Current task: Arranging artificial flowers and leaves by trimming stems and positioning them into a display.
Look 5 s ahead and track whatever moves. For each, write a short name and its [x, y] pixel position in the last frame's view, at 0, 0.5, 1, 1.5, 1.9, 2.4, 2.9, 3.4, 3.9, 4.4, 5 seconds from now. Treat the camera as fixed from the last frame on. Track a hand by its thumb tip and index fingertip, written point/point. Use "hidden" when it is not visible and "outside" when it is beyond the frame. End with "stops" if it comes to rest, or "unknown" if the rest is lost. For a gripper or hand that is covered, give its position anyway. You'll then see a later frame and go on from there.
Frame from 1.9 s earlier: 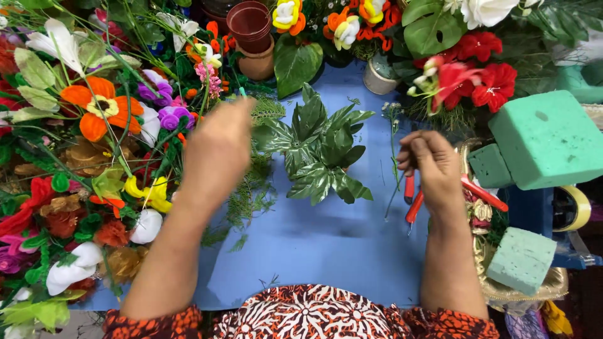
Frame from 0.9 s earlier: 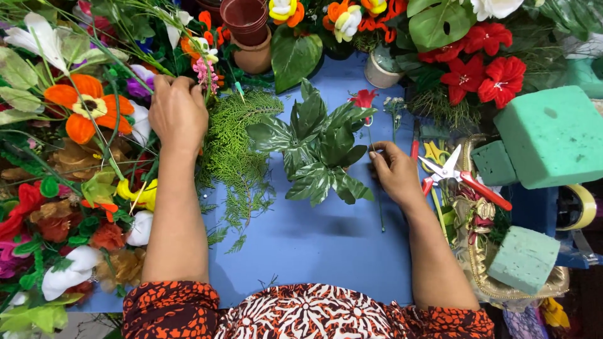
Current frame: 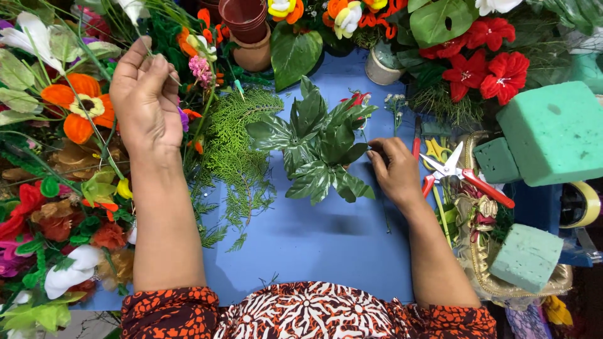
white lily stem: [135, 13] [179, 19] [187, 7] [333, 42] [423, 131] [433, 128] [444, 114] [432, 111] [447, 103] [438, 103] [444, 97]
left hand: [168, 60]/[149, 40] [201, 68]/[193, 53] [175, 61]/[171, 52] [295, 116]/[301, 105] [354, 178]/[362, 169] [367, 189]/[372, 184] [375, 194]/[380, 190] [375, 196]/[377, 194] [377, 199]/[386, 192] [383, 207]/[386, 204] [381, 203]/[384, 207]
right hand: [370, 152]/[370, 144] [374, 150]/[374, 143] [372, 152]/[372, 146] [392, 141]/[392, 128] [383, 147]/[378, 133] [401, 151]/[395, 149] [414, 137]/[406, 143] [407, 135]/[398, 143] [416, 127]/[407, 134] [419, 129]/[407, 140] [423, 122]/[411, 133]

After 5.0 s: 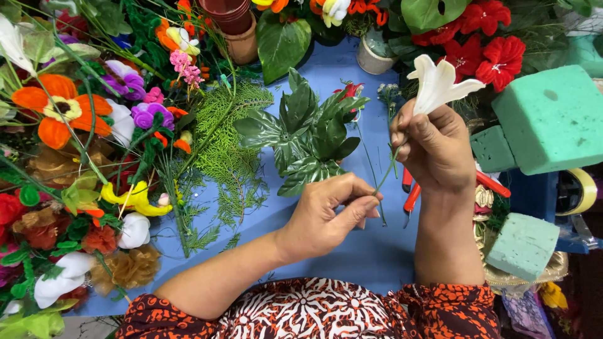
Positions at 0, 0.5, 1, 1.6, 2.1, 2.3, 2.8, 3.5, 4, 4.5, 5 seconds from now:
white lily stem: [436, 88] [469, 77] [374, 97] [371, 87] [379, 83] [377, 86] [379, 83] [425, 125] [417, 130] [414, 131] [448, 129]
small pot of green variegated leaves: [302, 133] [302, 133] [311, 141] [301, 123] [300, 118] [295, 119] [294, 117] [289, 119] stops
left hand: [374, 200]/[377, 204] [308, 145]/[312, 117] [276, 173]/[267, 80] [275, 158]/[262, 72] [268, 167]/[264, 72] [253, 158]/[250, 68] [255, 156]/[237, 62] [361, 190]/[369, 186] [359, 191]/[368, 192] [367, 204]/[378, 202] [362, 208]/[378, 196]
right hand: [416, 113]/[404, 125] [439, 107]/[428, 116] [367, 119]/[363, 124] [362, 106]/[363, 116] [371, 102]/[363, 101] [369, 105]/[360, 100] [371, 104]/[361, 96] [385, 152]/[377, 148] [378, 158]/[369, 159] [385, 169]/[381, 175] [406, 159]/[398, 158]

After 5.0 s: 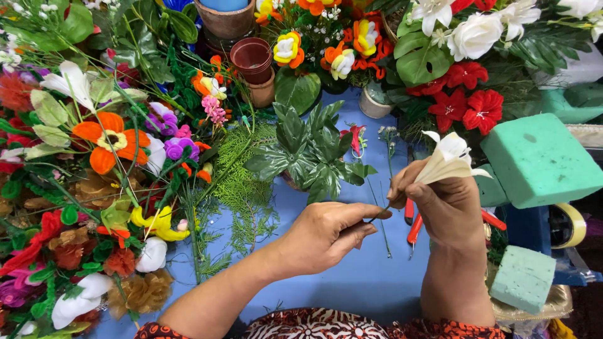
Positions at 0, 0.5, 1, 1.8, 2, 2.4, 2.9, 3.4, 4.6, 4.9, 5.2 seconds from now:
white lily stem: [444, 162] [447, 162] [445, 165] [446, 164] [447, 164] [447, 162] [443, 161] [447, 157] [452, 157] [453, 157] [462, 158]
left hand: [374, 228]/[388, 218] [368, 227]/[381, 217] [365, 228]/[378, 215] [370, 223]/[378, 213] [367, 221]/[376, 209] [368, 224]/[377, 211] [367, 227]/[379, 212] [368, 225]/[378, 211] [374, 231]/[392, 218] [375, 234]/[391, 218] [375, 233]/[399, 224]
right hand: [410, 187]/[403, 187] [409, 191]/[398, 197] [408, 190]/[398, 197] [413, 187]/[398, 188] [413, 185]/[398, 188] [412, 185]/[398, 189] [415, 187]/[400, 192] [417, 183]/[403, 187] [425, 184]/[408, 190] stops

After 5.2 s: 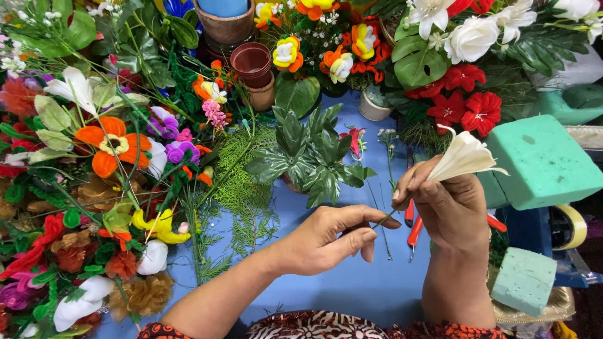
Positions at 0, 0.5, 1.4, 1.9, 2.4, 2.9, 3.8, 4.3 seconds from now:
white lily stem: [459, 158] [460, 155] [467, 161] [471, 162] [470, 157] [471, 151] [468, 149] [486, 144]
left hand: [373, 233]/[397, 224] [373, 235]/[397, 221] [373, 232]/[392, 228] [377, 234]/[390, 229] [376, 230]/[383, 231] [373, 222]/[383, 221] [369, 226]/[382, 221] [358, 212]/[369, 195]
right hand: [427, 184]/[411, 189] [432, 182]/[416, 188] [430, 184]/[416, 189] [434, 185]/[418, 189] [435, 180]/[419, 184] [437, 172]/[422, 178] [436, 174]/[422, 177] [447, 165]/[434, 168]

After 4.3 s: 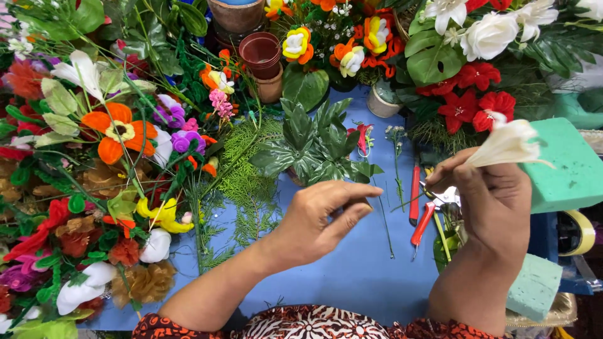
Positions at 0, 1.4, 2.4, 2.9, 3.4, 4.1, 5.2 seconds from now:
white lily stem: [501, 146] [384, 169] [385, 167] [383, 166] [382, 166] [382, 166] [386, 169]
white lily stem: [82, 74] [82, 74] [88, 71] [84, 72] [69, 57] [73, 60] [191, 30]
left hand: [367, 210]/[378, 193] [117, 136]/[90, 114] [112, 131]/[101, 119] [136, 124]/[111, 120] [79, 122]/[75, 114] [87, 110]/[66, 90] [233, 117]/[227, 111]
right hand: [459, 165]/[446, 168] [392, 173]/[399, 172] [388, 175]/[396, 170] [388, 175]/[396, 171] [386, 177]/[391, 170] [387, 178]/[390, 169] [395, 161]/[396, 154]

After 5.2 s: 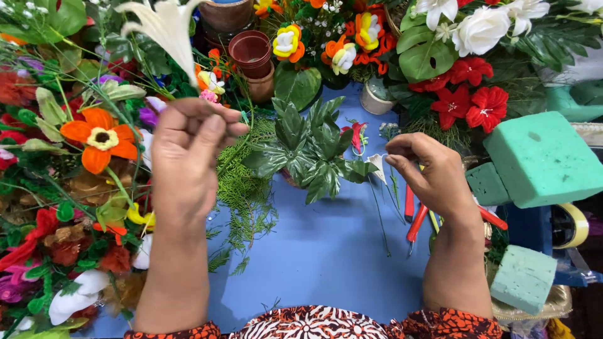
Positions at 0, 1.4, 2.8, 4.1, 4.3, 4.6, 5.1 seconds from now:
white lily stem: [170, 30] [295, 105] [273, 94] [293, 105] [327, 127] [342, 148] [360, 149]
red-handled pruning shears: [486, 216] [486, 216] [440, 197] [451, 193] [422, 214] [372, 210] [356, 222]
left hand: [220, 119]/[214, 113] [319, 167]/[324, 166] [307, 163]/[310, 158] [314, 183]/[318, 181] [339, 199]/[334, 204] [349, 219]/[348, 219] [353, 214]/[355, 212]
right hand: [388, 158]/[389, 152] [355, 177]/[348, 168] [444, 193]/[453, 181] [479, 201]/[479, 188] [444, 206]/[443, 189] [392, 198]/[378, 182] [367, 214]/[347, 181]

